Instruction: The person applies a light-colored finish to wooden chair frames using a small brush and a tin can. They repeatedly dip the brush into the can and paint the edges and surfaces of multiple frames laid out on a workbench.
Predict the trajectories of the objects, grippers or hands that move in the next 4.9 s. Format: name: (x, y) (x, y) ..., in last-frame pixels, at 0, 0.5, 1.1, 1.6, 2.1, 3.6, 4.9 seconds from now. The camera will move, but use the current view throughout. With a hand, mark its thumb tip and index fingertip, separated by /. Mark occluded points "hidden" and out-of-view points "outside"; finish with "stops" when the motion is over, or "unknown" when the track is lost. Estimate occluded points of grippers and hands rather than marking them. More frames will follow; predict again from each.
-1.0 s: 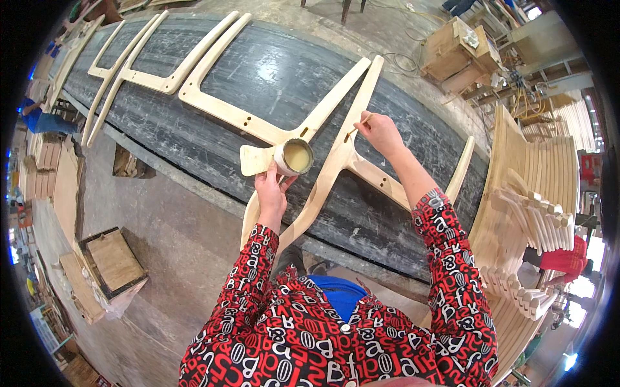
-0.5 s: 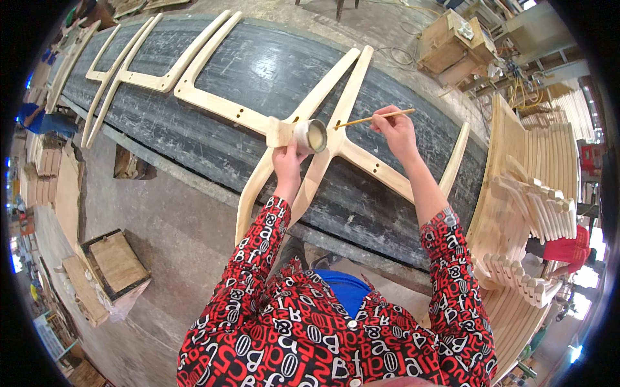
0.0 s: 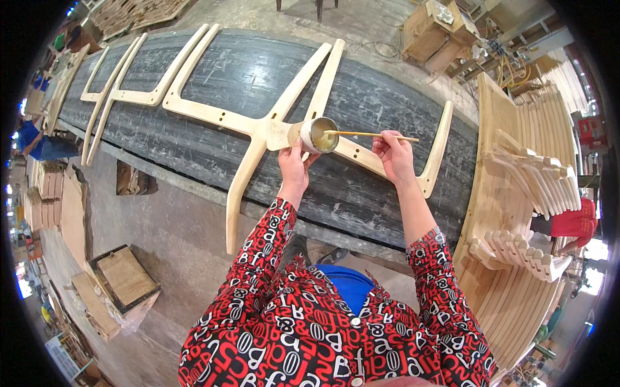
tin can with flat wooden paddle: (319, 135) (338, 141) (311, 157) (312, 160) (316, 160) (407, 177) (371, 182)
thin wooden brush: (373, 134) (392, 144) (375, 145) (372, 143) (376, 148) (458, 193) (437, 177)
left hand: (299, 138)/(301, 130) (321, 143)/(321, 136) (294, 161)/(293, 154) (294, 165)/(292, 158) (298, 164)/(295, 157) (395, 175)/(392, 168) (358, 184)/(355, 175)
right hand: (386, 131)/(384, 133) (403, 138)/(401, 145) (372, 142)/(377, 145) (368, 140)/(375, 141) (378, 149)/(375, 148) (465, 187)/(461, 193) (435, 174)/(439, 177)

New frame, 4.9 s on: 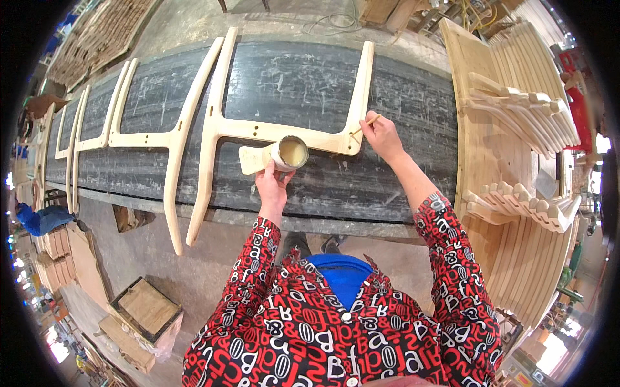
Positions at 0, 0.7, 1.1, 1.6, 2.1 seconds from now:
tin can with flat wooden paddle: (289, 154) (289, 164) (292, 165) (287, 166) (315, 156)
thin wooden brush: (365, 125) (383, 142) (384, 143) (357, 141) (388, 141)
left hand: (271, 160)/(269, 152) (271, 169)/(270, 161) (273, 171)/(271, 163) (269, 174)/(267, 166) (296, 157)/(294, 150)
right hand: (361, 122)/(369, 124) (393, 133)/(392, 139) (391, 134)/(390, 141) (355, 141)/(359, 139) (388, 138)/(387, 140)

